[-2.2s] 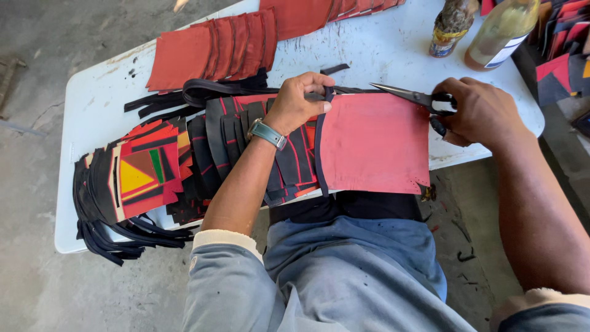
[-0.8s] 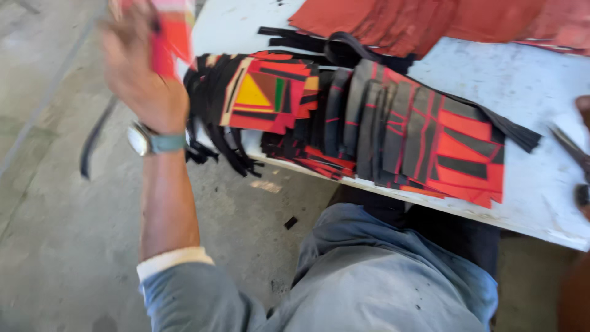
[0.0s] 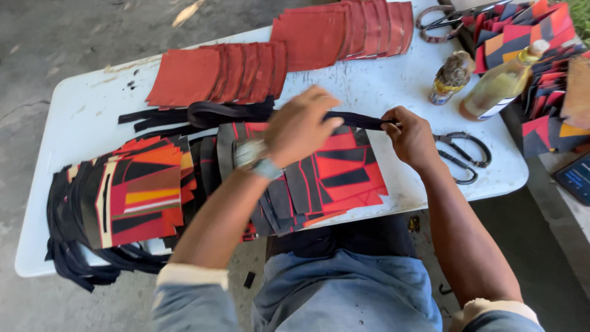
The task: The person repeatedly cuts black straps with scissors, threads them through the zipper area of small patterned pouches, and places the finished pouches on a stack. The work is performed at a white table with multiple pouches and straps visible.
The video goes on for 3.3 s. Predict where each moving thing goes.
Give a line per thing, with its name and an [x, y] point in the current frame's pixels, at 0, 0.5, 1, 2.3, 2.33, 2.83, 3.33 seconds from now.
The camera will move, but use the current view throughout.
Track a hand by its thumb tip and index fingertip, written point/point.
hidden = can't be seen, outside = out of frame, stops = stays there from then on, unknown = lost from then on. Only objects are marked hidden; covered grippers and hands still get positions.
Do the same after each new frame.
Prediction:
long black zipper strap: [254, 113] [263, 115] [258, 111] [242, 111] [241, 110] [256, 117] [241, 111]
left hand: [333, 123]/[331, 106] [371, 97]/[373, 96] [370, 99]/[370, 92] [349, 104]/[350, 97] [350, 104]/[350, 98] [356, 108]/[355, 101] [352, 98]/[352, 91]
right hand: [383, 124]/[385, 118] [386, 117]/[398, 101] [381, 104]/[397, 86] [366, 105]/[386, 86] [367, 106]/[386, 87] [368, 113]/[377, 89] [366, 97]/[377, 78]

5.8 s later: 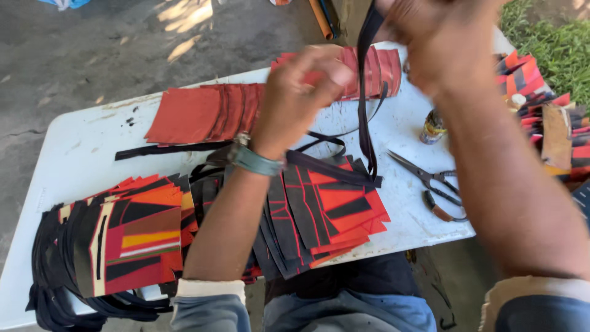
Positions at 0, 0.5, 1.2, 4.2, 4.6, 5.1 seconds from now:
patchwork pouch panel with green triangle: hidden hidden hidden [431, 273] [387, 243] [402, 284]
long black zipper strap: [355, 166] [319, 163] [297, 154] [297, 154] [297, 154] [310, 162]
stack of red lining pieces: [207, 114] [207, 114] [217, 114] [340, 113] stops
left hand: [332, 73]/[330, 64] [304, 103]/[295, 105] [196, 143]/[190, 113] [348, 242]/[323, 233] [350, 214]/[356, 196] [350, 216]/[359, 208]
right hand: outside [333, 117]/[327, 97] [274, 108]/[286, 113] [425, 206]/[397, 176] [401, 218]/[395, 201] [388, 227]/[388, 224]

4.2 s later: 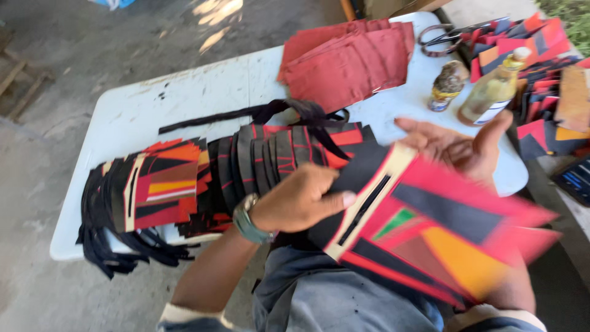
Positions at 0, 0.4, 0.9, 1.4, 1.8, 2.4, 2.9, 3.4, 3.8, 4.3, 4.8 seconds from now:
patchwork pouch panel with green triangle: [424, 226] [385, 201] [399, 243] [396, 244] [391, 241] [395, 258] [401, 259] [405, 249] [412, 248] [406, 240] [428, 225]
long black zipper strap: [295, 111] [295, 111] [313, 122] [315, 122] [315, 122] [315, 120] [317, 121] [319, 119] [316, 118] [316, 118] [322, 119]
left hand: [345, 195]/[322, 188] [348, 170]/[355, 154] [352, 178]/[362, 172] [358, 192]/[372, 178] [362, 186]/[363, 181] [358, 196]/[367, 186] [355, 197]/[367, 191] [372, 188]/[374, 184] [363, 201]/[380, 185] [369, 192]/[372, 192] [371, 197]/[387, 185]
right hand: [418, 158]/[394, 131] [402, 180]/[398, 164] [389, 189]/[390, 187] [386, 188]/[393, 191] [376, 190]/[380, 191] [387, 197]/[382, 190] [395, 191]/[389, 180] [398, 190]/[388, 177] [416, 178]/[409, 165] [413, 176]/[408, 164] [445, 158]/[440, 143]

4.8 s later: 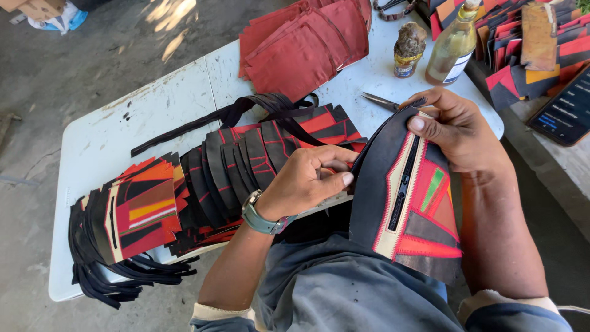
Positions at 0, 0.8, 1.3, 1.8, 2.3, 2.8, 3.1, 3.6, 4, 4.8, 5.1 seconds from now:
patchwork pouch panel with green triangle: [407, 194] [401, 191] [400, 181] [401, 179] [405, 179] [404, 175] [400, 169] [400, 165] [390, 161] [381, 182] [378, 188]
left hand: [346, 178]/[360, 162] [346, 176]/[357, 164] [343, 188]/[354, 174] [341, 191]/[352, 180] [353, 186]/[355, 182] [341, 209]/[351, 185] [340, 209]/[347, 185] [350, 214]/[344, 186] [336, 189]/[333, 181] [327, 169]/[320, 169] [343, 148]/[339, 142]
right hand: [414, 122]/[407, 108] [407, 123]/[402, 111] [417, 115]/[416, 101] [421, 113]/[422, 100] [423, 111]/[425, 99] [422, 107]/[424, 93] [419, 105]/[423, 95] [421, 100]/[425, 91] [397, 112]/[402, 99] [361, 138]/[356, 118] [363, 147]/[361, 127]

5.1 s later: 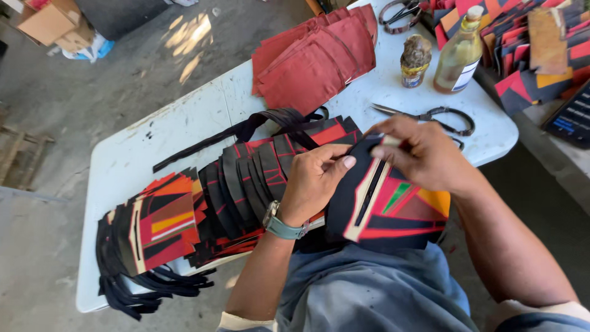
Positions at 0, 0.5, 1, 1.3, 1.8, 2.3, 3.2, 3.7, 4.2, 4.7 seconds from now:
black-handled scissors: [428, 118] [428, 118] [428, 118] [428, 118] [428, 118] [428, 118] [381, 148] [366, 146] [367, 146] [416, 116]
patchwork pouch panel with green triangle: [389, 196] [362, 203] [362, 187] [378, 187] [373, 119] [353, 180] [356, 176] stops
long black zipper strap: [288, 122] [286, 123] [287, 122] [286, 123] [255, 123] [283, 120] [279, 118] stops
left hand: [353, 158]/[349, 152] [355, 172]/[350, 169] [345, 175]/[336, 178] [342, 206]/[335, 203] [318, 126]/[301, 128] [309, 149]/[305, 146] [305, 151]/[311, 133] [308, 151]/[314, 132] [308, 151]/[314, 134] [306, 148]/[295, 136]
right hand: [373, 156]/[370, 137] [360, 163]/[367, 161] [374, 139]/[377, 139] [397, 129]/[400, 129] [449, 105]/[446, 102] [378, 188]/[369, 173] [401, 160]/[392, 139] [388, 160]/[379, 139] [389, 160]/[377, 139] [429, 136]/[428, 97]

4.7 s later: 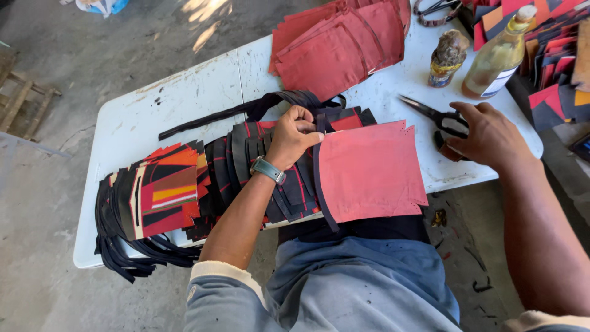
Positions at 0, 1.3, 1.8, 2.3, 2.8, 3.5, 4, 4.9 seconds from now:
black-handled scissors: [440, 119] [451, 122] stops
patchwork pouch panel with green triangle: [369, 173] [63, 156] [168, 177] stops
long black zipper strap: [297, 100] [297, 100] [303, 101] [302, 102] [312, 108] [310, 107] [309, 105] [302, 102]
left hand: [320, 136]/[310, 122] [87, 215]/[58, 178] [187, 211]/[174, 180] [356, 148]/[364, 128] [346, 180]/[357, 173] [346, 173]/[357, 168] [286, 99]/[292, 100] [364, 139]/[357, 139]
right hand: [448, 141]/[454, 101] [381, 106]/[386, 83] [332, 111]/[331, 100] [357, 91]/[350, 99] [342, 126]/[340, 129] [347, 117]/[336, 121] [364, 74]/[373, 77] [391, 138]/[461, 74]

